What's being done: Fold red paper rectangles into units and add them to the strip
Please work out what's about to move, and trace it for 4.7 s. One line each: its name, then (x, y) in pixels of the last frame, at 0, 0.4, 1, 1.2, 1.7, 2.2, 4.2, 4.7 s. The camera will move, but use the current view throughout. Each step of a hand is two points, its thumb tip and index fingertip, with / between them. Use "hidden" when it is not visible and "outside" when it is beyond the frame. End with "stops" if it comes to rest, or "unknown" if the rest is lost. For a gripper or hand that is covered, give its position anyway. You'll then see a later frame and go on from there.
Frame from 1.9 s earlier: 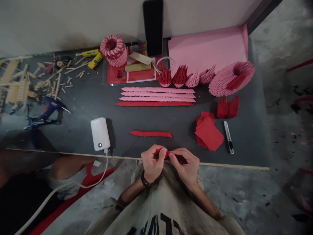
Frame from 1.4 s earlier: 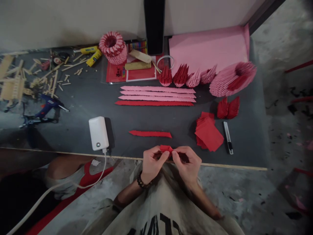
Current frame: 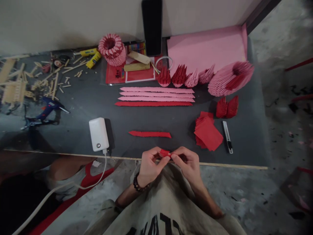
small folded red paper unit: (165, 153) (168, 154) (169, 153) (169, 153) (171, 155) (172, 152) stops
right hand: (172, 155)/(171, 157) (169, 156)/(169, 158) (173, 157)/(171, 156) (175, 158)/(171, 157) (177, 165)/(173, 159) (177, 151)/(175, 151) unknown

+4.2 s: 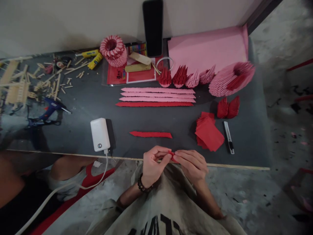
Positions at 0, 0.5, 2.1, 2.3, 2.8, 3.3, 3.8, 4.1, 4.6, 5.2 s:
short red strip of folded units: (151, 134) (151, 134) (147, 153) (147, 153) (146, 154) (147, 152) (148, 151) (149, 149) (153, 138) (152, 138)
left hand: (173, 154)/(170, 152) (171, 154)/(174, 153) (165, 159)/(167, 157) (167, 160)/(168, 158) (166, 161)/(168, 160) (167, 158)/(171, 154) (169, 157)/(175, 153) (170, 152)/(175, 148) (151, 143)/(162, 137) (150, 139)/(159, 135)

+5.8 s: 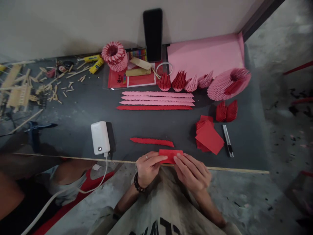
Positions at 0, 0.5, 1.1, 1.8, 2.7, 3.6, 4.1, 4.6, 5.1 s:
red paper rectangle: (171, 156) (169, 154) (170, 153) (178, 158) (168, 157) (169, 154) (170, 153) (168, 151) (170, 150)
left hand: (163, 157)/(168, 158) (165, 159)/(163, 158) (163, 151)/(162, 150) (169, 156)/(165, 158) (159, 155)/(158, 155) (166, 153)/(165, 154) (166, 151)/(164, 152) (168, 152)/(164, 149) (169, 154)/(168, 150)
right hand: (177, 164)/(172, 162) (176, 156)/(177, 156) (177, 152)/(180, 147) (166, 157)/(176, 142) (167, 158)/(167, 159) (168, 157)/(167, 158) (169, 157)/(168, 157) (169, 155)/(168, 156) (169, 153)/(167, 155)

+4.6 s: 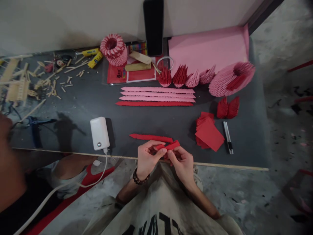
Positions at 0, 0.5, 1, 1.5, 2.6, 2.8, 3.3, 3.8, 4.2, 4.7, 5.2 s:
red paper rectangle: (167, 146) (169, 145) (169, 154) (168, 150) (169, 152) (168, 154) (168, 157) (167, 150) (166, 151) stops
left hand: (167, 148)/(164, 145) (169, 150)/(167, 146) (171, 155)/(165, 161) (171, 154)/(167, 159) (169, 154)/(172, 154) (169, 154)/(172, 154) (167, 155)/(167, 155) (166, 151)/(166, 151) (162, 148)/(169, 152) (166, 147)/(169, 150) (168, 149)/(169, 151)
right hand: (168, 151)/(167, 152) (168, 149)/(166, 151) (178, 157)/(173, 156) (171, 150)/(171, 149) (171, 153)/(172, 145) (171, 153)/(169, 153) (175, 161)/(173, 147) (172, 150)/(170, 152) (171, 150)/(171, 151) (171, 152)/(171, 151) (173, 156)/(167, 155)

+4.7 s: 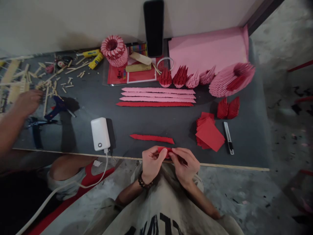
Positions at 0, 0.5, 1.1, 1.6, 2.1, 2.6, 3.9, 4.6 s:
right hand: (171, 153)/(171, 151) (173, 157)/(168, 155) (173, 152)/(172, 156) (172, 151)/(171, 151) (173, 161)/(168, 161) (172, 154)/(170, 155) (172, 155)/(170, 153) (174, 149)/(172, 152)

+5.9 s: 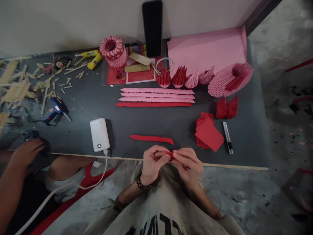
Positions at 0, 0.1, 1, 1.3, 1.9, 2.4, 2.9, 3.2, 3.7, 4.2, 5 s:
short red strip of folded units: (152, 138) (152, 138) (152, 138) (152, 138) (152, 138) (152, 138) (152, 138) (152, 138) (150, 149) (150, 152) (150, 153)
red paper rectangle: (170, 155) (171, 153) (171, 150) (172, 149) (170, 154) (173, 157) (174, 153) (181, 150) (181, 149) (176, 155) (174, 157)
left hand: (171, 156)/(168, 153) (171, 153)/(168, 152) (170, 150)/(172, 149) (170, 150)/(171, 149) (171, 155)/(172, 151) (174, 157)/(173, 157) (170, 154)/(174, 154) (170, 146)/(173, 139) (168, 150)/(172, 145) (165, 157)/(171, 154) (165, 156)/(170, 154)
right hand: (174, 157)/(173, 156) (176, 155)/(178, 150) (174, 151)/(181, 142) (174, 152)/(173, 149) unknown

